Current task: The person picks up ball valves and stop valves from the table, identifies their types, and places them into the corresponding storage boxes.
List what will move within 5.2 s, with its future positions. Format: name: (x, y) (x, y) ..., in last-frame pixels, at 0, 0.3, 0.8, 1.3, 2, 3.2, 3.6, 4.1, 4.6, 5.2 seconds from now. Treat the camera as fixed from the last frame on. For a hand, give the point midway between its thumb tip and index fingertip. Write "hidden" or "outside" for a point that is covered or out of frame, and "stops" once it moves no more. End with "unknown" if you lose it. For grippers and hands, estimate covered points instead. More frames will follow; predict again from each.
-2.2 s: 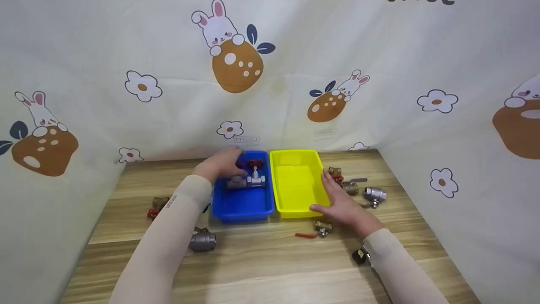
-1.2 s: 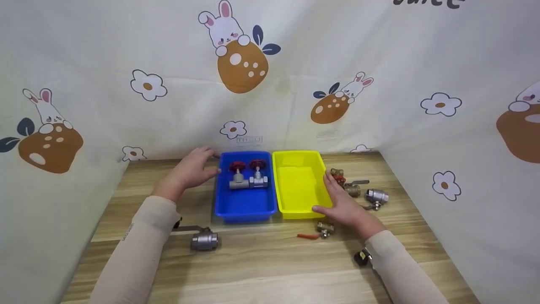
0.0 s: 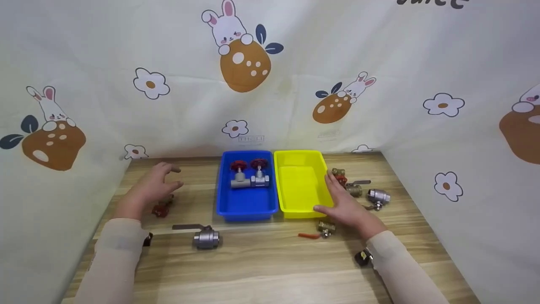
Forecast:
small brass stop valve with red handwheel: (164, 206) (164, 206) (164, 206) (165, 202) (164, 202) (170, 202) (172, 202) (174, 201) (175, 197) (181, 191)
left hand: (179, 180) (173, 190) (168, 200) (169, 205) (169, 206) (172, 206) (175, 209) (178, 208) (180, 202) (186, 195)

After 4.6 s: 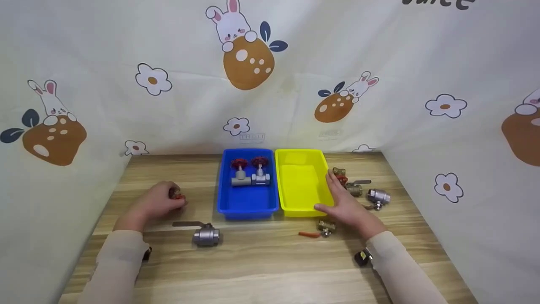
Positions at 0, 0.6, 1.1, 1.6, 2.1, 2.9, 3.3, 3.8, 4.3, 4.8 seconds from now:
small brass stop valve with red handwheel: (176, 194) (182, 188) (185, 185) (192, 181) (200, 177) (206, 174) (209, 173) (215, 171) (222, 171) (231, 172)
left hand: (180, 199) (187, 192) (191, 189) (197, 185) (205, 180) (210, 178) (213, 177) (220, 176) (227, 176) (235, 177)

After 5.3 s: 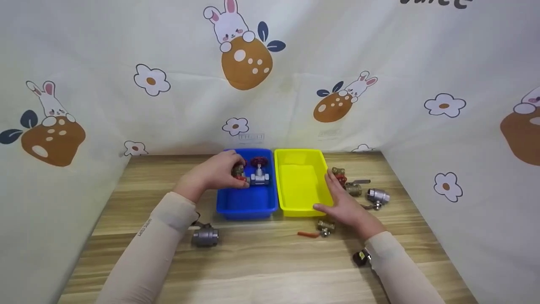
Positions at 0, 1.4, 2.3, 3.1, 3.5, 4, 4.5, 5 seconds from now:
small brass stop valve with red handwheel: (240, 173) (262, 177) (268, 182) (265, 190) (263, 196) (261, 200) stops
left hand: (244, 178) (262, 185) (267, 192) (265, 195) (263, 196) stops

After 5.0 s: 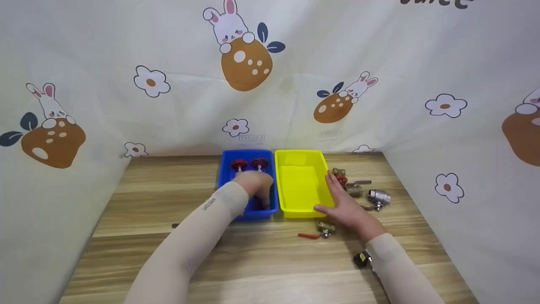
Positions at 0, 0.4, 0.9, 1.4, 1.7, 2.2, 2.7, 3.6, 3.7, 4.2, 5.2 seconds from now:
left hand: (264, 200) (265, 199) (259, 181) (231, 181) (226, 185) (229, 193) stops
right hand: (318, 193) (318, 193) (317, 193) (317, 194) (317, 193) (318, 193) (318, 193) (318, 193) (318, 194) (319, 190) (334, 175)

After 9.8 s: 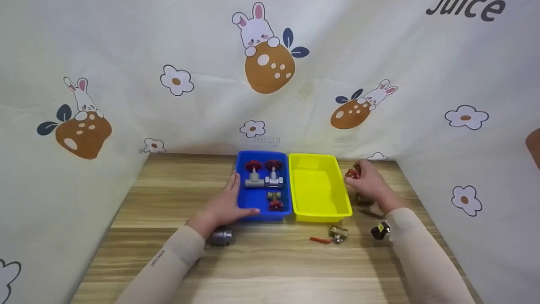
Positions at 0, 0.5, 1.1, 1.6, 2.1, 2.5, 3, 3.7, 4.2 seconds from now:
small brass stop valve with red handwheel: (354, 171) (348, 173) (340, 174) (332, 175) (324, 177) (318, 179) (309, 181) (299, 183) (294, 183)
right hand: (346, 176) (340, 176) (331, 177) (323, 179) (315, 181) (308, 183) (300, 185) (289, 186) (283, 186)

